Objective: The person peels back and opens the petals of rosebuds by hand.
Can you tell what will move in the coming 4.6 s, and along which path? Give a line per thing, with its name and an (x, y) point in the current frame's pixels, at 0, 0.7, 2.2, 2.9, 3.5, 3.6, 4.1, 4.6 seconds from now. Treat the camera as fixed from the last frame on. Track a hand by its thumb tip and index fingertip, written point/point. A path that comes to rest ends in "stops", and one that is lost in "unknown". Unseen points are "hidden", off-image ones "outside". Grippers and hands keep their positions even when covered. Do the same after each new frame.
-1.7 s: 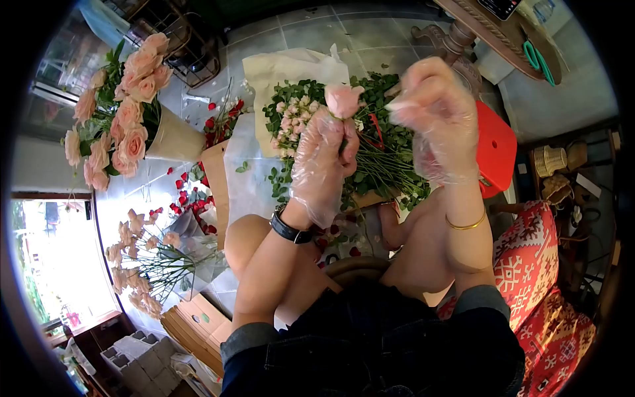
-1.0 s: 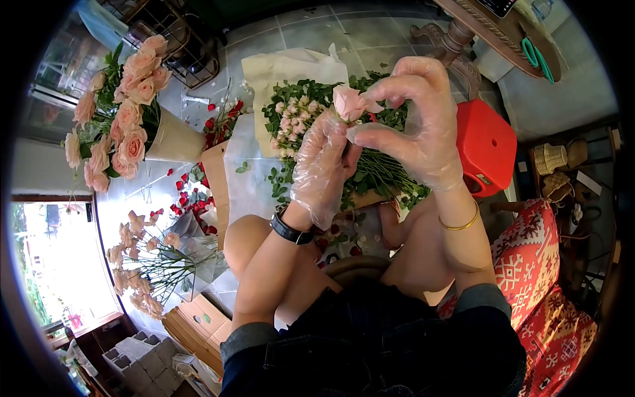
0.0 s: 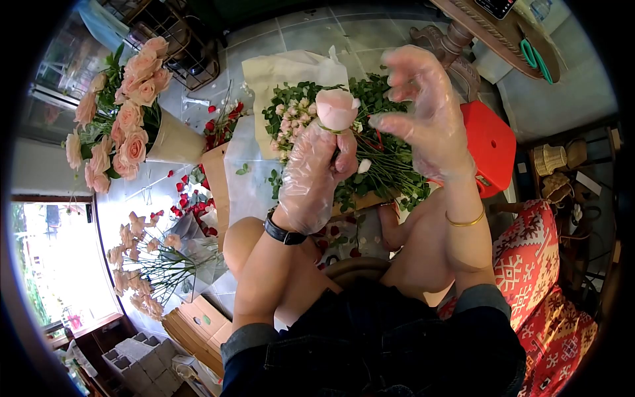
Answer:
pale pink rose with long stem: (336, 109) (345, 132) (347, 134) (352, 129) (347, 137) (343, 133) (349, 141) (356, 140)
left hand: (331, 124)/(339, 150) (339, 133)/(353, 134) (338, 149)/(350, 140) (333, 138)/(337, 131) (338, 139)/(349, 138) (334, 136)/(346, 134) (336, 143)/(349, 139) (338, 142)/(346, 138)
right hand: (378, 120)/(393, 70) (365, 157)/(376, 140) (361, 138)/(366, 136) (360, 140)/(358, 112) (369, 122)/(369, 121) (376, 113)/(372, 110) (374, 119)/(367, 103) (367, 128)/(364, 129)

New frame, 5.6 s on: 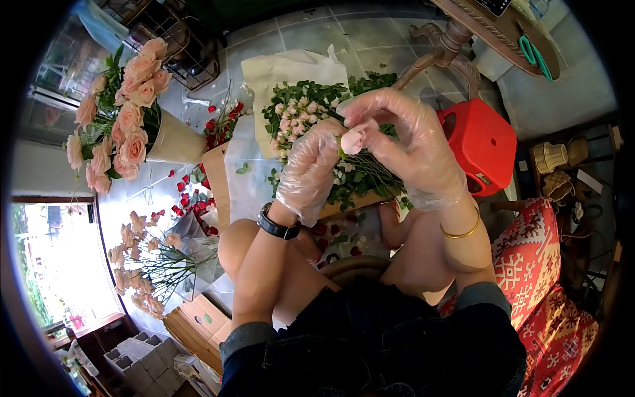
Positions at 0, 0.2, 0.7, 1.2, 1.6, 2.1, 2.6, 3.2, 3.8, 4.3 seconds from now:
pale pink rose with long stem: (353, 141) (359, 150) (360, 156) (341, 158) (334, 153) (334, 127) (339, 131) (357, 148) (358, 162) (352, 168)
left hand: (335, 141)/(346, 136) (340, 143)/(348, 145) (341, 145)/(343, 147) (331, 150)/(335, 147) (323, 153)/(327, 138) (328, 134)/(328, 122) (330, 148)/(327, 126) (338, 151)/(335, 136) (341, 158)/(339, 147) (344, 171)/(339, 150)
right hand: (359, 133)/(354, 117) (369, 126)/(359, 117) (369, 134)/(362, 127) (359, 140)/(349, 147) (371, 130)/(363, 112) (344, 149)/(370, 114) (352, 143)/(355, 117) (388, 131)/(383, 103) (365, 153)/(364, 142) (373, 117)/(353, 139)

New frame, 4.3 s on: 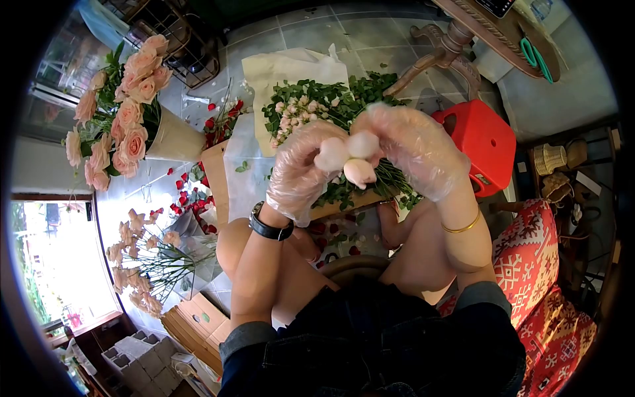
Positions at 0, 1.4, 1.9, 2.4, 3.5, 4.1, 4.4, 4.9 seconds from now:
pale pink rose with long stem: (356, 167) (345, 131) (343, 120) (344, 119) (326, 136) (341, 148) (348, 154) (355, 158)
left hand: (348, 169)/(343, 148) (333, 146)/(327, 123) (332, 138)/(330, 123) (337, 133)/(331, 126) (327, 146)/(320, 118) (336, 148)/(331, 130) (346, 159)/(340, 133) (339, 159)/(339, 142)
right hand: (378, 116)/(357, 137) (356, 160)/(372, 125) (357, 137)/(364, 120) (359, 128)/(366, 116) (365, 144)/(377, 111) (367, 140)/(369, 112) (374, 135)/(373, 116) (372, 141)/(371, 124)

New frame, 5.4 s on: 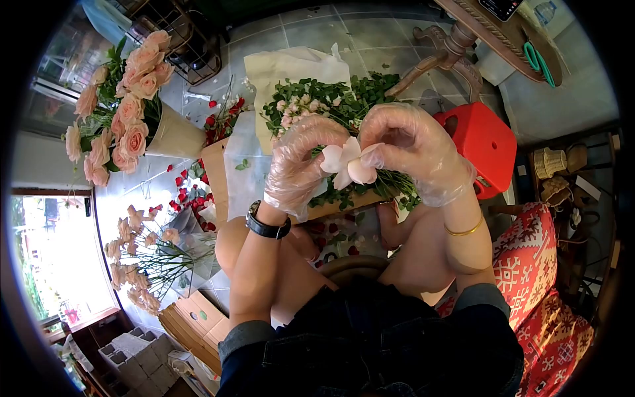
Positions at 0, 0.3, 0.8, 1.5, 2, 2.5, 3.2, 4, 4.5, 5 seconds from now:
pale pink rose with long stem: (354, 165) (352, 166) (344, 147) (349, 148) (344, 145) (346, 144) stops
left hand: (348, 168)/(342, 144) (344, 167)/(340, 143) (333, 152)/(326, 124) (336, 149)/(331, 130) (333, 148)/(327, 125) (335, 147)/(326, 126) (336, 151)/(332, 134) (337, 148)/(331, 126) (332, 149)/(329, 129) (338, 150)/(334, 130)
right hand: (367, 155)/(363, 150) (369, 124)/(359, 144) (365, 158)/(368, 122) (367, 138)/(366, 122) (362, 150)/(358, 127) (365, 139)/(356, 121) (367, 137)/(361, 122) (365, 142)/(369, 141) (369, 137)/(370, 133) (376, 119)/(364, 134)

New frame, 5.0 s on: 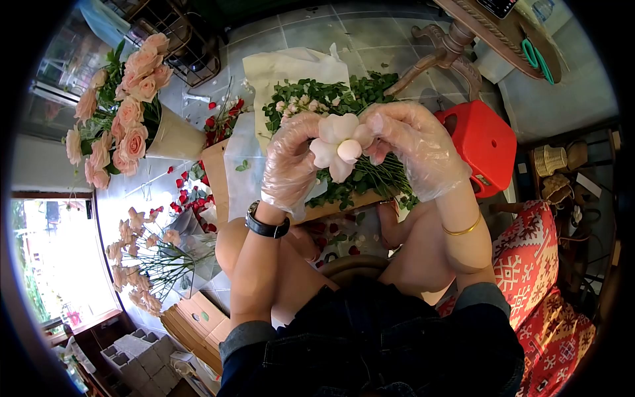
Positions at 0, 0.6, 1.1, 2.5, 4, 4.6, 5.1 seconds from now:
pale pink rose with long stem: (344, 148) (335, 139) (334, 126) (341, 120) (339, 137) (341, 140) (330, 126)
left hand: (335, 151)/(330, 131) (329, 147)/(323, 118) (330, 138)/(321, 119) (338, 135)/(332, 124) (336, 145)/(328, 124) (337, 147)/(333, 130) (322, 138)/(317, 111)
right hand: (372, 119)/(360, 135) (383, 100)/(371, 110) (351, 148)/(358, 121) (357, 133)/(361, 125) (354, 147)/(359, 125) (367, 124)/(361, 105) (383, 119)/(373, 95)

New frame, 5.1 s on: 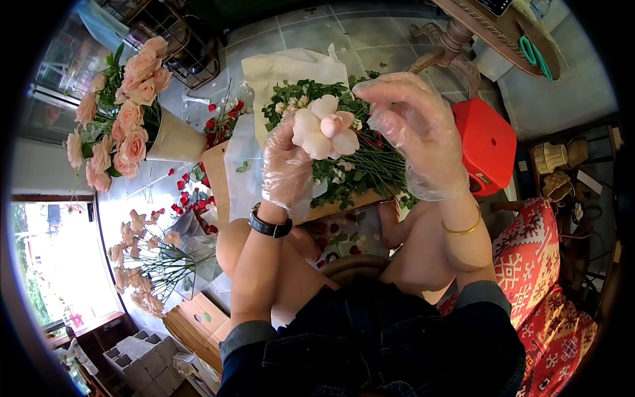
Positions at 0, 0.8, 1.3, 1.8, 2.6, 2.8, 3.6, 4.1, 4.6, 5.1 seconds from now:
pale pink rose with long stem: (327, 127) (305, 122) (282, 26) (47, 204) (174, 242) stops
pale pink rose with long stem: hidden hidden hidden hidden hidden hidden hidden hidden (201, 61) (283, 83)
left hand: (319, 139)/(314, 112) (302, 132)/(294, 105) (174, 191)/(171, 152) (201, 289)/(204, 284) (231, 288)/(233, 280) (229, 283)/(230, 278) (206, 104)/(210, 93) (219, 96)/(226, 89) (206, 93)/(233, 65) (300, 110)/(308, 102)
right hand: (378, 119)/(367, 95) (347, 123)/(335, 98) (249, 142)/(246, 146) (68, 279)/(76, 269) (214, 285)/(221, 271) (195, 255)/(201, 245) (354, 141)/(356, 140) (360, 136)/(360, 137) (319, 160)/(325, 165) (327, 113)/(329, 93)

